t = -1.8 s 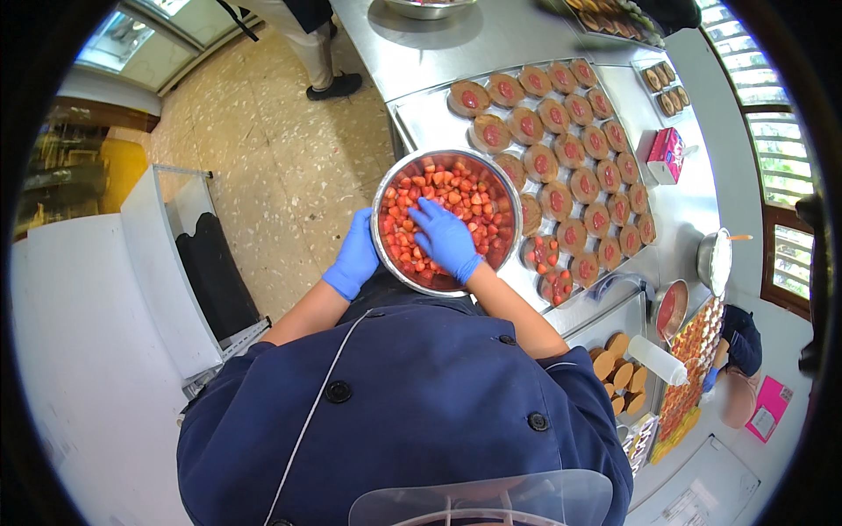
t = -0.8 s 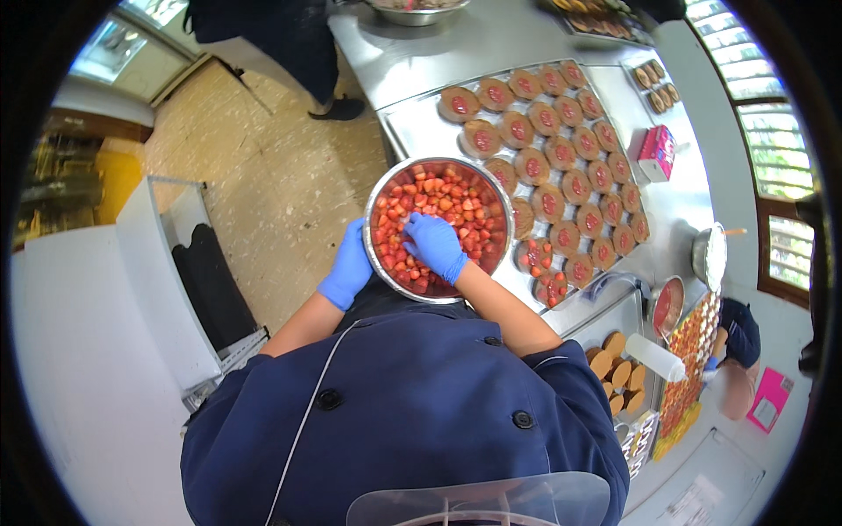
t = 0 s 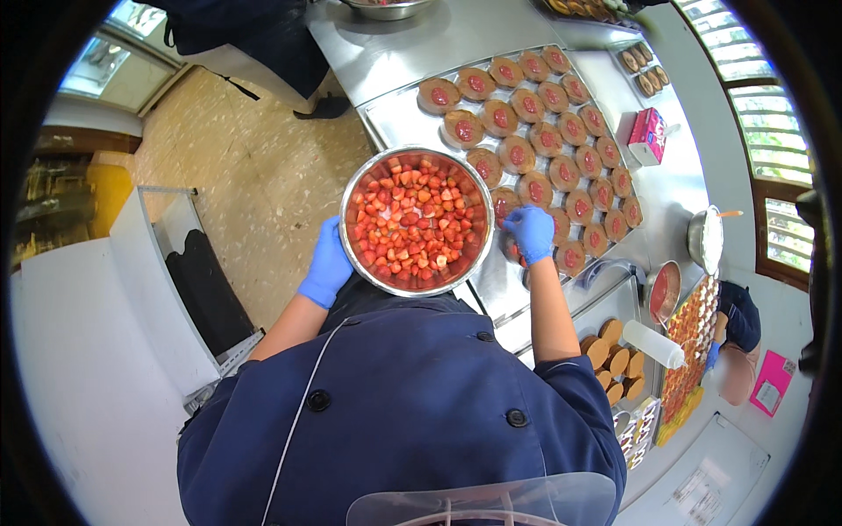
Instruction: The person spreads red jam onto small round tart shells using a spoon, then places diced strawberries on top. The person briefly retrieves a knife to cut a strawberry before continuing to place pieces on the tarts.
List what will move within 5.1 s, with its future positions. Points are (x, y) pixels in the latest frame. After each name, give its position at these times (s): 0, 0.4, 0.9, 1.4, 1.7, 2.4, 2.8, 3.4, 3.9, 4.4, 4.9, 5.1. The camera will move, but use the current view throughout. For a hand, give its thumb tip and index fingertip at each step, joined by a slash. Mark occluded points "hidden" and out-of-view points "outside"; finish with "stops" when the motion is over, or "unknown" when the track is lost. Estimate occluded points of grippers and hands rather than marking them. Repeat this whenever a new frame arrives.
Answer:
diced strawberry piece: hidden hidden hidden hidden (504, 193) (516, 206) stops
diced strawberry piece: hidden hidden hidden hidden hidden hidden hidden (500, 199) (503, 211) (505, 223) stops
left hand: (338, 218)/(360, 215) (339, 218)/(360, 214) (357, 230)/(356, 217) (341, 222)/(358, 217) (340, 223)/(359, 216) (340, 222)/(360, 217) (344, 225)/(358, 218) (353, 237)/(346, 219) (335, 222)/(348, 214) (364, 239)/(351, 217) stops
right hand: (506, 222)/(513, 223) (440, 225)/(435, 222) (422, 228)/(424, 220) (418, 232)/(419, 222) (505, 200)/(504, 191) (520, 206)/(516, 207) (397, 258)/(391, 250) (493, 207)/(498, 194) (494, 216)/(493, 209) (375, 260)/(363, 252) (368, 266)/(364, 258) (373, 269)/(365, 260)

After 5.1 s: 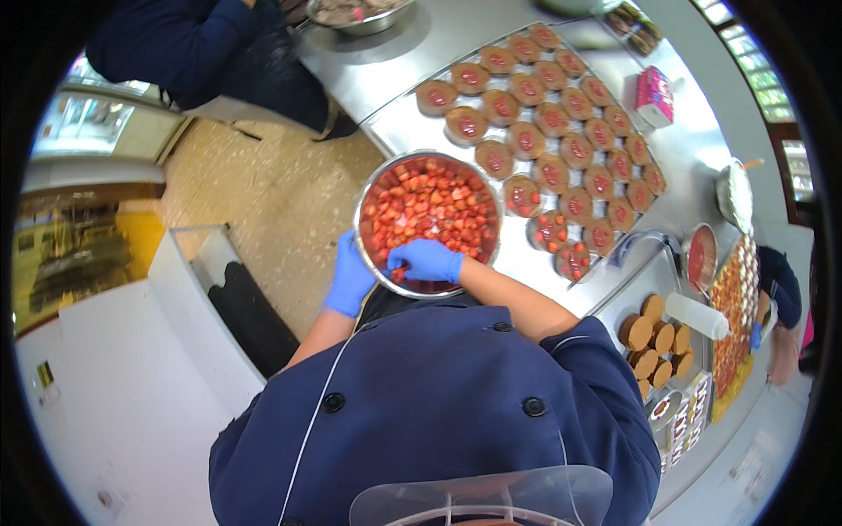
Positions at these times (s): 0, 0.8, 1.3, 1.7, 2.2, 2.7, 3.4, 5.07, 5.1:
diced strawberry piece: hidden hidden (388, 260) (406, 228) (516, 191) hidden hidden hidden hidden
left hand: (385, 252)/(369, 229) (366, 235)/(376, 225) (384, 251)/(370, 230) (382, 248)/(366, 231) (384, 250)/(364, 231) (387, 253)/(363, 233) (359, 238)/(371, 228) (364, 238)/(373, 225) (369, 239)/(373, 225)
right hand: (403, 276)/(394, 268) (397, 246)/(393, 239) (391, 264)/(389, 259) (416, 237)/(415, 230) (515, 183)/(514, 178) (505, 183)/(509, 184) (506, 191)/(511, 184) (531, 191)/(532, 179) (529, 190)/(530, 177)

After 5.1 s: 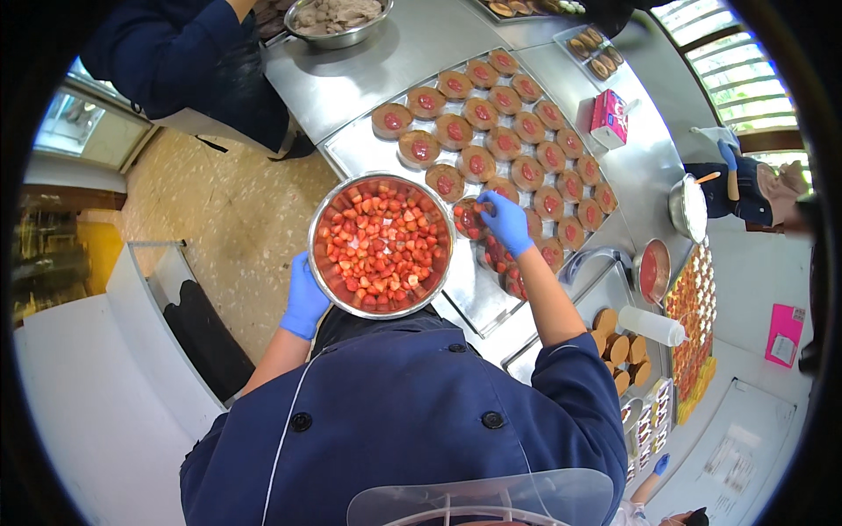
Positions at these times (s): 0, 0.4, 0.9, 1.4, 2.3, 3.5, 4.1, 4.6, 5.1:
steel bowl of diced strawberries: (382, 245) (382, 245) (387, 245) (388, 246) (379, 240) (354, 196) stops
left hand: (321, 261)/(325, 247) (310, 253)/(332, 244) (317, 257)/(331, 248) (315, 255)/(333, 246) (325, 256)/(317, 237) (297, 194)/(300, 181) (293, 192)/(302, 179) (300, 208)/(298, 180) (299, 214)/(294, 183)
right hand: (479, 212)/(481, 199) (438, 242)/(430, 235) (378, 240)/(382, 232) (367, 230)/(371, 222) (495, 212)/(488, 211) (487, 212)/(491, 223) (478, 209)/(487, 224) (479, 207)/(486, 219) (478, 210)/(485, 214)

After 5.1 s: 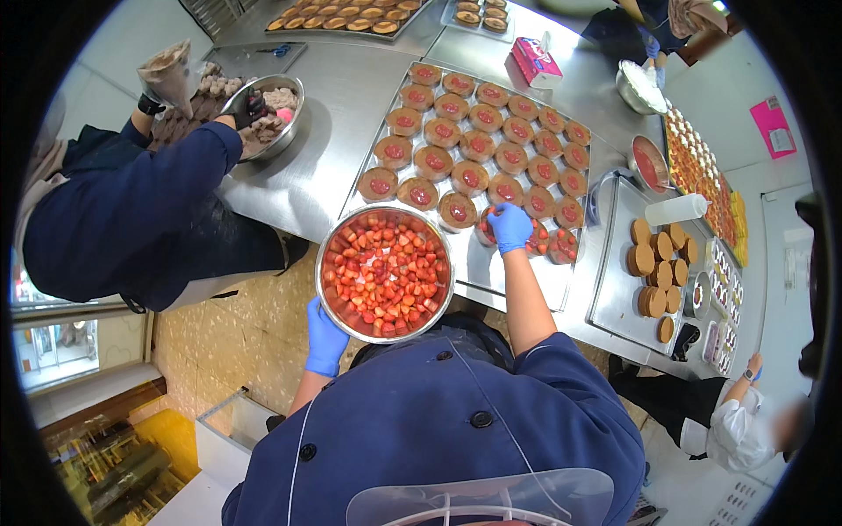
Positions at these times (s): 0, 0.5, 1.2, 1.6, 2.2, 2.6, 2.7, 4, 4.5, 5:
steel bowl of diced strawberries: (385, 272) (384, 272) (385, 269) (382, 269) (355, 247) (348, 247) (345, 246) (329, 235) (329, 244) (334, 253)
left hand: (354, 314)/(329, 292) (350, 312)/(330, 292) (325, 295)/(337, 281) (318, 294)/(333, 278) (291, 251)/(312, 241) (285, 246)/(308, 239) (282, 246)/(305, 237) (258, 268)/(281, 248) (256, 272)/(277, 253) (274, 271)/(297, 264)
right hand: (491, 214)/(497, 212) (493, 216)/(496, 212) (389, 259)/(379, 252) (395, 300)/(381, 293) (326, 256)/(326, 244) (328, 234)/(325, 232) (337, 228)/(334, 227) (403, 207)/(404, 202) (402, 212)/(401, 211) (374, 227)/(366, 214)

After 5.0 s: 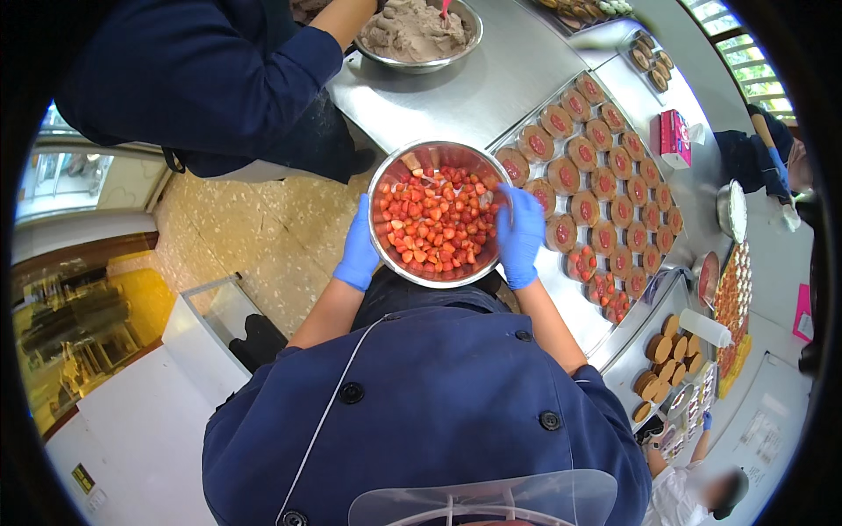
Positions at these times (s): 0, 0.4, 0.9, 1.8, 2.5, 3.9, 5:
right hand: (495, 211)/(494, 195) (436, 214)/(436, 207) (552, 237)/(558, 239) (422, 221)/(418, 215) (482, 204)/(481, 185) (456, 198)/(455, 192) (422, 230)/(417, 221)

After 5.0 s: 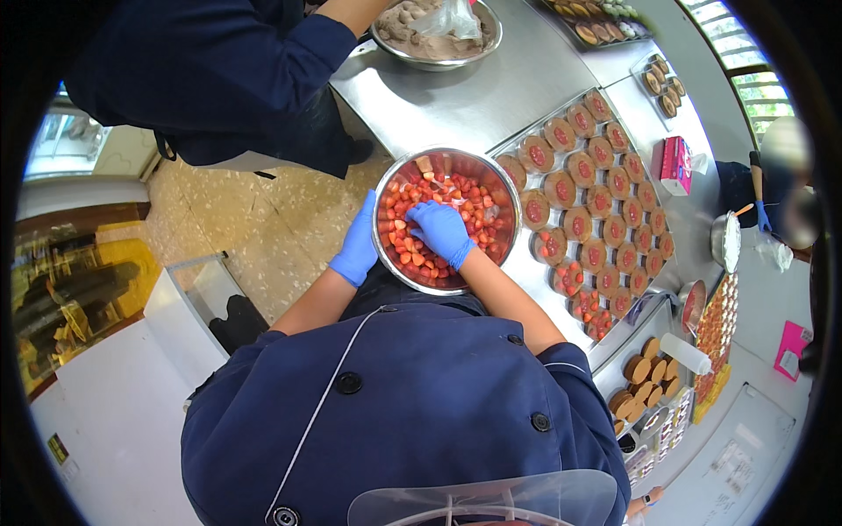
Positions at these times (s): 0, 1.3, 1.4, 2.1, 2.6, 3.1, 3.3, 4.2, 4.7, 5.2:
right hand: (413, 228)/(410, 218) (549, 255)/(560, 260) (547, 256)/(560, 261) (458, 232)/(461, 223) (446, 245)/(444, 235) (435, 249)/(436, 233) (436, 245)/(439, 233) (541, 217)/(542, 216) (451, 247)/(452, 245) (459, 240)/(457, 235)

